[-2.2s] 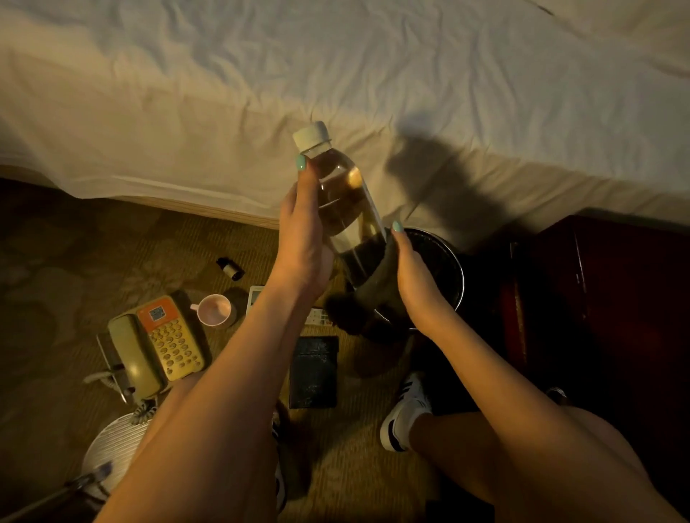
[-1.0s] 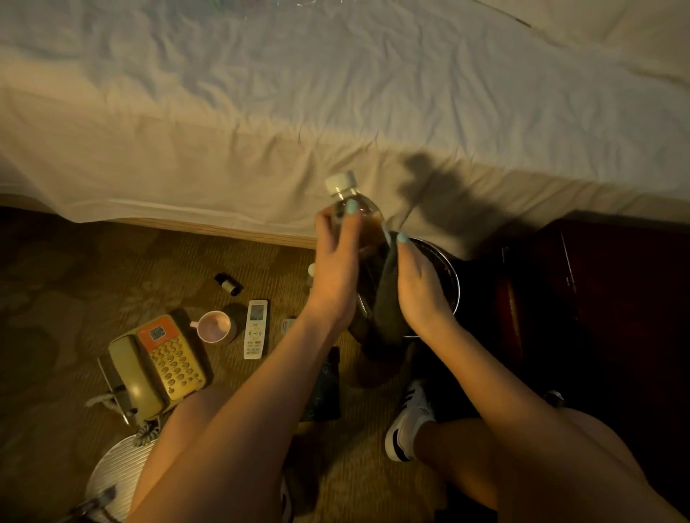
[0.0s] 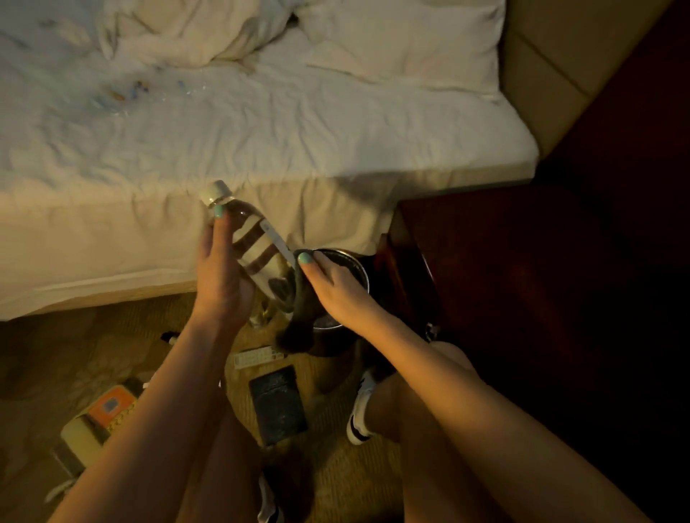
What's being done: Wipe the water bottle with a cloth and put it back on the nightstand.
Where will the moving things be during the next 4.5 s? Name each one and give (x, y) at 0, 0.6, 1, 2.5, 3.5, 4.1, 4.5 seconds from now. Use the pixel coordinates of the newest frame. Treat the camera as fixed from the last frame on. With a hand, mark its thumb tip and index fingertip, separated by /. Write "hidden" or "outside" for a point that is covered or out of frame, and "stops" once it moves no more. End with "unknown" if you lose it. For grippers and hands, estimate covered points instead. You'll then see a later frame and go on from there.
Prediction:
clear water bottle with white cap: (257, 250) (687, 224) outside outside hidden hidden hidden
dark green cloth: (302, 307) (634, 335) outside outside (309, 289) (294, 274) (290, 276)
left hand: (230, 210)/(244, 207) (631, 50)/(536, 64) outside outside (237, 293)/(222, 278) (256, 309)/(248, 295) (256, 296)/(244, 288)
right hand: (298, 253)/(292, 261) (612, 313)/(627, 239) outside outside (295, 255)/(304, 260) (284, 259)/(287, 261) (277, 260)/(281, 263)

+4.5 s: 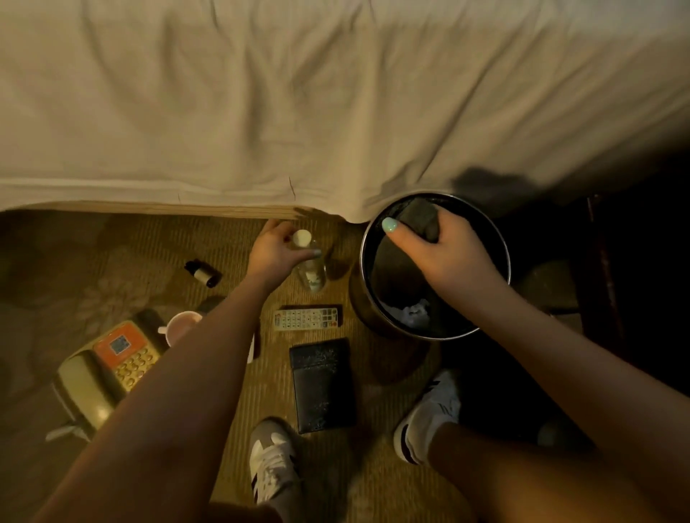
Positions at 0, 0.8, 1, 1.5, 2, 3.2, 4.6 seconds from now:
clear water bottle with white cap: (308, 262) (374, 334) (416, 319) (391, 259) (369, 205) (506, 325) (428, 311)
dark green cloth: (405, 257) (486, 502) (503, 427) (486, 468) (491, 345) (650, 188) (593, 359)
left hand: (318, 251)/(301, 232) (389, 329)/(369, 296) (486, 320)/(458, 270) (403, 172)/(430, 222) (253, 104)/(340, 129) (649, 453)/(543, 303) (453, 432)/(430, 286)
right hand: (387, 220)/(389, 225) (470, 445)/(566, 348) (560, 286)/(547, 252) (392, 457)/(392, 253) (413, 401)/(465, 238) (685, 131)/(643, 133) (552, 185)/(484, 244)

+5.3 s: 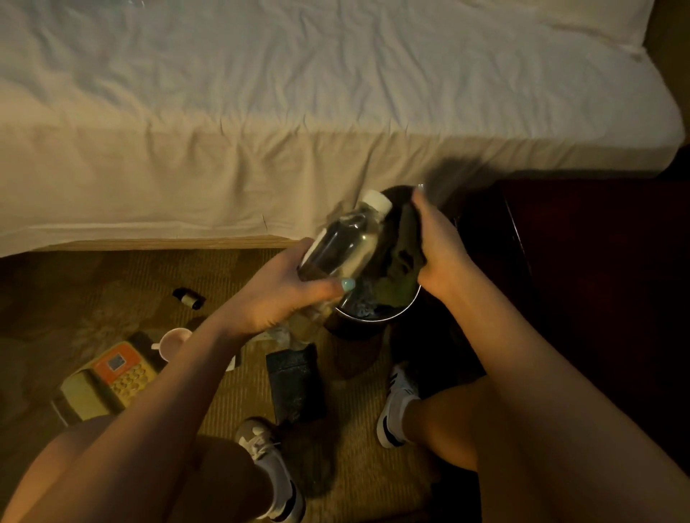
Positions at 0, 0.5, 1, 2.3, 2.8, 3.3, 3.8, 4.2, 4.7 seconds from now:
clear water bottle with white cap: (334, 262) (343, 262) (373, 251) (382, 227) (349, 201) (325, 208) (326, 220) (344, 221) (317, 219)
dark green cloth: (399, 253) (382, 233) (394, 214) (395, 244) (364, 258) (349, 294) (366, 294) (383, 281) (353, 286)
left hand: (347, 288)/(344, 254) (354, 257)/(373, 266) (393, 284)/(361, 227) (363, 223)/(382, 206) (344, 205)/(356, 200) (310, 191)/(339, 193) (322, 198)/(322, 184) (332, 190)/(345, 189) (336, 190)/(318, 189)
right hand: (411, 186)/(384, 200) (393, 188)/(354, 196) (397, 181)/(384, 195) (383, 199)/(399, 185) (325, 257)/(358, 203) (322, 274)/(329, 233) (332, 274)/(334, 238) (346, 249)/(344, 218) (323, 256)/(330, 224)

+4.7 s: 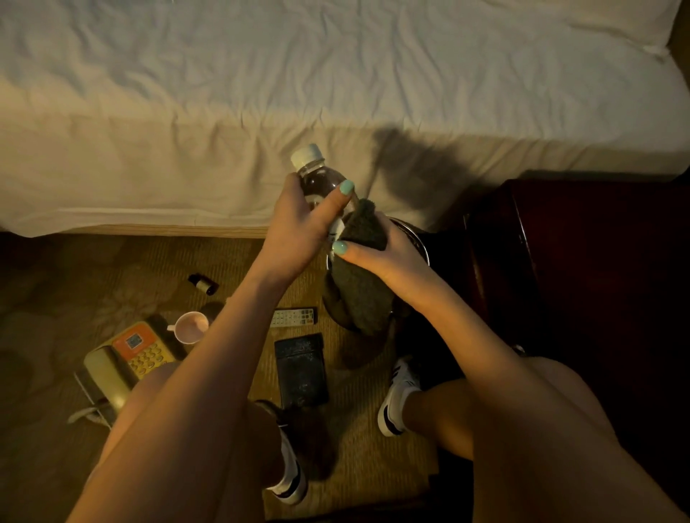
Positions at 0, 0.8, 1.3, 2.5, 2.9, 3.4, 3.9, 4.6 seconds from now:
clear water bottle with white cap: (329, 210) (318, 219) (341, 228) outside outside outside outside outside
dark green cloth: (360, 275) (382, 256) (405, 249) outside outside outside outside outside
left hand: (348, 183)/(332, 182) (308, 177)/(289, 185) (322, 190)/(311, 197) outside outside outside outside outside
right hand: (334, 245)/(341, 216) (371, 236)/(380, 223) (406, 203)/(390, 206) outside outside outside outside outside

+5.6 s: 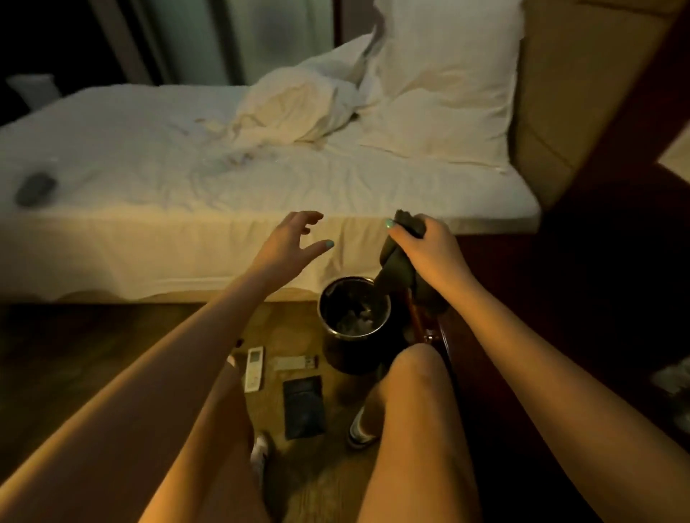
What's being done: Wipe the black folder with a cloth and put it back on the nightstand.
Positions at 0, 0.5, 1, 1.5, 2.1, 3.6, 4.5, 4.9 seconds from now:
dark green cloth: (400, 259) (317, 319) (311, 356) (320, 389) (316, 393) (309, 274) (329, 276) (301, 270)
black folder: (304, 407) (304, 407) (304, 407) (304, 407) (301, 398) (285, 306) (282, 295) (288, 301)
left hand: (332, 241)/(320, 216) (273, 317)/(262, 303) (270, 363)/(261, 360) (283, 385)/(277, 390) (279, 379)/(282, 376) (264, 271)/(284, 275) (255, 262)/(271, 264) (264, 268)/(279, 267)
right hand: (387, 222)/(399, 241) (302, 290)/(311, 298) (301, 352)/(307, 357) (310, 384)/(323, 375) (306, 380)/(313, 376) (305, 258)/(306, 259) (335, 240)/(332, 246) (295, 257)/(300, 260)

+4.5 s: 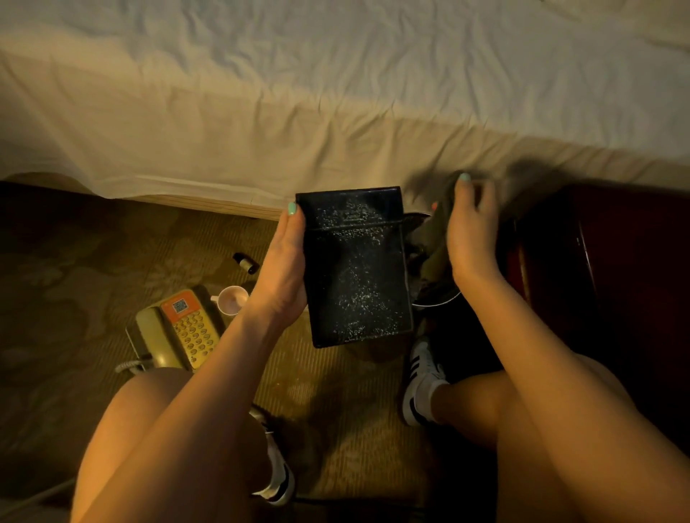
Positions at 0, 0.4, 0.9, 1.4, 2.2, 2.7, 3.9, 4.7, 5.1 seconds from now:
dark green cloth: (436, 243) (387, 223) (357, 253) (367, 269) (367, 252) (370, 223) (346, 243) (411, 216) (368, 246)
black folder: (354, 267) (363, 281) (365, 293) (345, 268) (354, 244) (345, 255) (358, 280) (347, 260) (345, 253)
left hand: (312, 203)/(332, 202) (326, 214)/(348, 211) (334, 224)/(351, 214) (292, 224)/(303, 216) (304, 214)/(332, 205) (287, 214)/(319, 207) (301, 226)/(335, 225) (283, 215)/(308, 213) (285, 213)/(311, 210)
right hand: (462, 176)/(453, 188) (384, 200)/(383, 200) (357, 216)/(346, 202) (309, 265)/(299, 226) (323, 242)/(351, 196) (356, 215)/(386, 187) (310, 234)/(313, 227) (398, 194)/(400, 197) (352, 214)/(368, 203)

